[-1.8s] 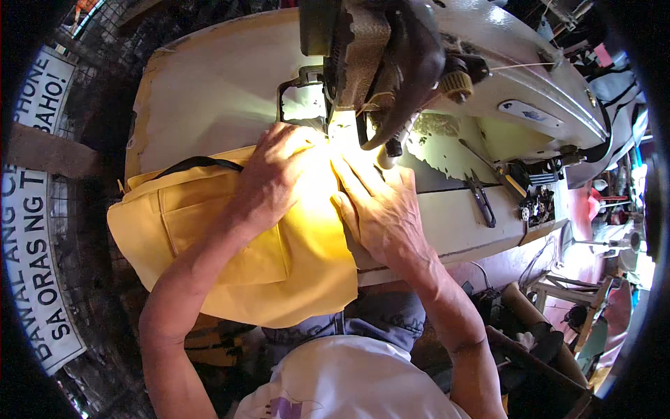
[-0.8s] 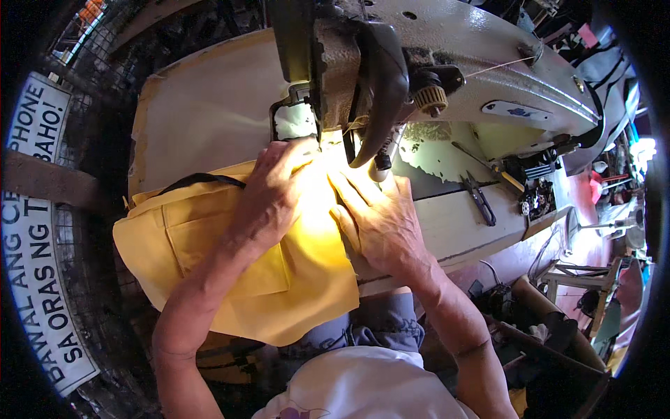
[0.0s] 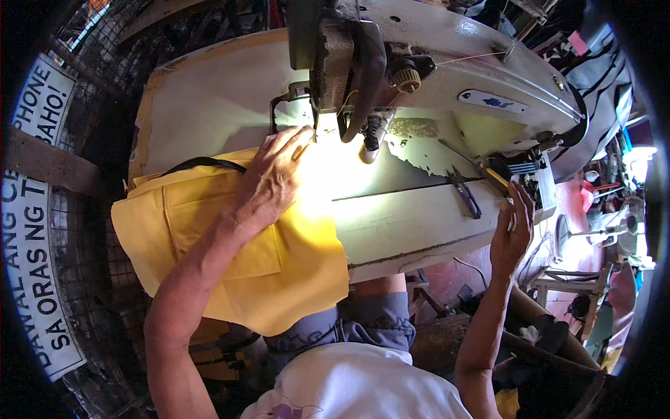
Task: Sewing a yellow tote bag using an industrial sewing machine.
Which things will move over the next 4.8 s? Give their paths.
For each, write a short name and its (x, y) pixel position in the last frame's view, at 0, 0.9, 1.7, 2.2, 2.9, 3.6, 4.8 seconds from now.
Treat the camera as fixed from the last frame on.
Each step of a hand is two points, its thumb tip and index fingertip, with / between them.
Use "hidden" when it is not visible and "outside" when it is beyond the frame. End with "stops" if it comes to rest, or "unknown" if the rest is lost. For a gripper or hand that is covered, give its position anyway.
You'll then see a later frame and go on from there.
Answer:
yellow tote bag: (237, 233) (238, 231) (235, 232) (238, 224) (241, 232) (248, 225) (233, 241)
left hand: (300, 167)/(316, 139) (304, 168)/(313, 148) (308, 168)/(312, 157) (305, 154)/(310, 142) (296, 208)/(294, 176) (287, 287)/(313, 258) (311, 208)/(305, 186)
right hand: (508, 203)/(510, 185) (502, 192)/(522, 172) (502, 192)/(509, 175) (377, 280)/(372, 257) (347, 283)/(324, 259) (325, 307)/(315, 279) (341, 297)/(330, 271)

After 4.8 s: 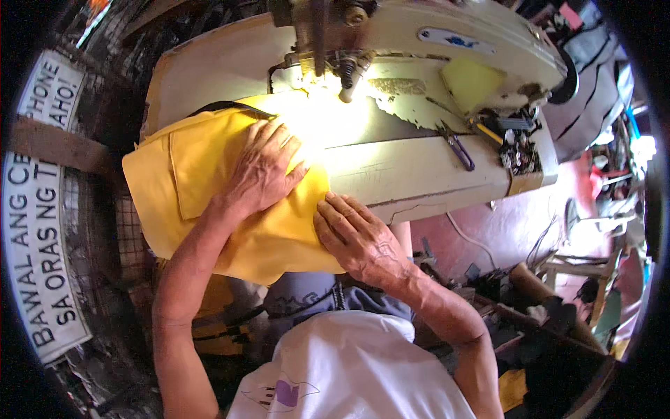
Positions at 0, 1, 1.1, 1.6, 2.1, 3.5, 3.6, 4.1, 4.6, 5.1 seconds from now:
yellow tote bag: (232, 191) (235, 157) (234, 154) (238, 150) (229, 153) (234, 170) (238, 171) (236, 170) (235, 169) (239, 164)
left hand: (305, 161)/(300, 140) (304, 140)/(305, 99) (303, 133)/(304, 94) (293, 111)/(292, 63) (299, 226)/(305, 198) (294, 235)/(319, 221) (283, 228)/(309, 210) (293, 240)/(321, 228) (298, 245)/(322, 228) (301, 244)/(309, 232)
right hand: (334, 247)/(323, 218) (327, 200)/(318, 170) (327, 194)/(317, 163) (340, 193)/(326, 152) (332, 243)/(330, 218) (329, 243)/(330, 227) (325, 250)/(324, 236) (323, 240)/(313, 240) (321, 240)/(311, 241) (333, 247)/(333, 218)

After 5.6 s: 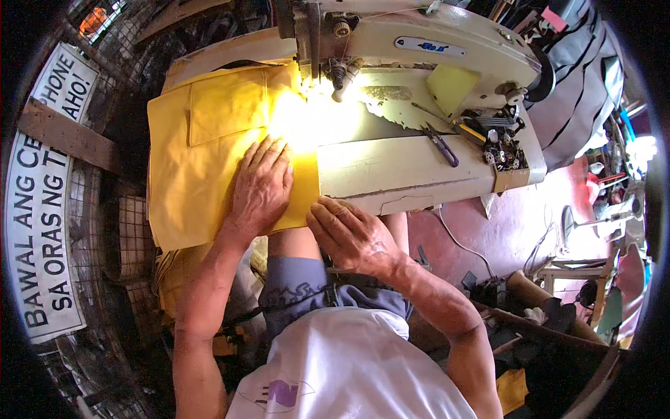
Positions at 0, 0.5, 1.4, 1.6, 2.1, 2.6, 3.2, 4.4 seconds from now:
yellow tote bag: (232, 155) (228, 157) (234, 120) (233, 108) (232, 90) (234, 78) stops
black sewing machine handwheel: (543, 75) (543, 75) (543, 75) (543, 75) (543, 75) (543, 75) (557, 72) hidden
left hand: (289, 167)/(285, 146) (312, 208)/(311, 182) (308, 172)/(305, 144) (305, 159)/(303, 133) (302, 131)/(302, 106) (298, 113)/(310, 95) (301, 114)/(310, 102) (302, 116)/(309, 103)
right hand: (333, 238)/(319, 218) (338, 240)/(322, 217) (335, 201)/(321, 176) (334, 187)/(318, 161) (330, 162)/(318, 141) (531, 83)/(528, 70) (533, 43)/(531, 39) (577, 83)/(579, 70)

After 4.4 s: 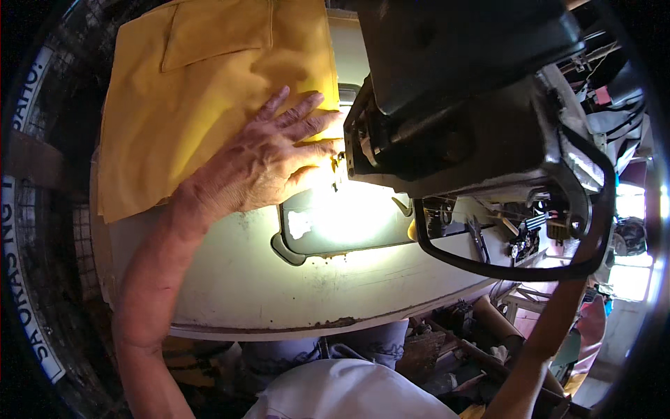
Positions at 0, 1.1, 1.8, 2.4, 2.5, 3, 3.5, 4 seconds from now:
yellow tote bag: (218, 94) (225, 99) (180, 247) (197, 269) (195, 265) (196, 261) (206, 289) (208, 294)
left hand: (318, 177)/(331, 155) outside (63, 212)/(48, 199) (264, 365)/(278, 354) (265, 356)/(282, 344) (287, 361)/(296, 350) (271, 364)/(267, 346) (272, 370)/(281, 368)
right hand: (609, 181)/(614, 167) (569, 193)/(582, 190) (525, 268)/(533, 250) (293, 339)/(283, 312) (299, 335)/(284, 316) (316, 331)/(278, 323) (281, 342)/(270, 322) (288, 343)/(273, 329)

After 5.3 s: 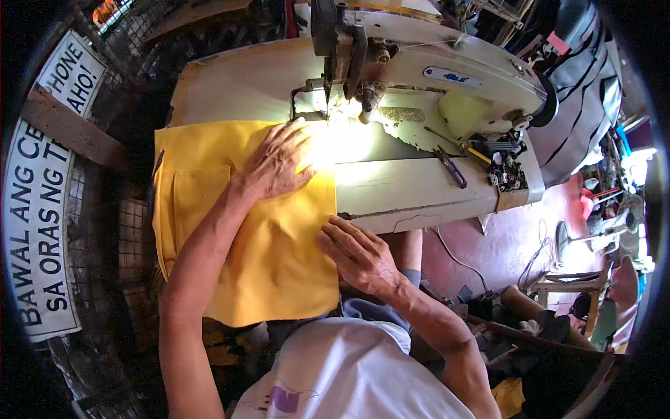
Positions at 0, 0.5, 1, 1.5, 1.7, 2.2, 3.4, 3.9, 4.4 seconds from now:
yellow tote bag: (249, 220) (261, 212) (259, 195) (259, 186) (260, 175) (259, 152) (265, 167) stops
left hand: (313, 166)/(312, 136) (319, 173)/(320, 137) (311, 158)/(314, 121) (324, 185)/(323, 158) (323, 170)/(323, 144) (318, 140)/(320, 118) (316, 242)/(329, 231) stops
right hand: (338, 260)/(323, 234) (342, 262)/(333, 238) (343, 238)/(334, 216) (341, 232)/(333, 202) (341, 216)/(331, 185) (338, 177)/(328, 151) (334, 241)/(321, 244) (332, 245)/(322, 241) (336, 252)/(328, 245)

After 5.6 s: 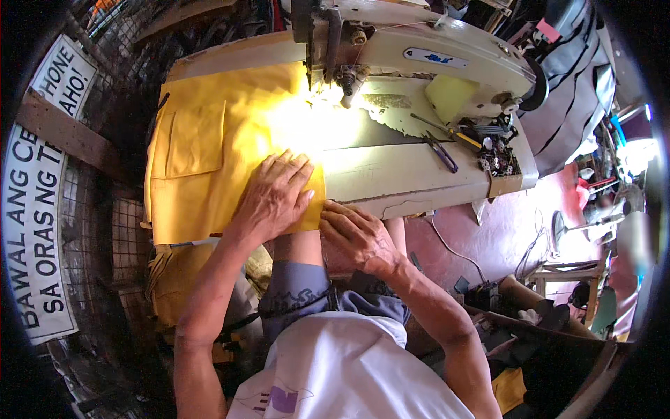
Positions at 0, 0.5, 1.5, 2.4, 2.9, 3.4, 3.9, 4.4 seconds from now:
yellow tote bag: (237, 152) (240, 143) (238, 99) (237, 83) (239, 81) (239, 80) (233, 83) (206, 147)
black sewing machine handwheel: (536, 86) (536, 86) (536, 86) (536, 86) (550, 89) (553, 92) (540, 82) (519, 70)
left hand: (307, 189)/(310, 163) (313, 195)/(311, 161) (309, 139)/(307, 107) (304, 119)/(312, 101) (303, 116)/(307, 97) (306, 114)/(310, 99) (232, 93)/(234, 72) (215, 236)/(204, 195)
right hand: (336, 243)/(324, 220) (334, 233)/(323, 211) (336, 171)/(321, 153) (546, 47)/(542, 41) (539, 65)/(534, 53) (563, 112)/(564, 102) (546, 74)/(544, 63) (291, 246)/(270, 225)

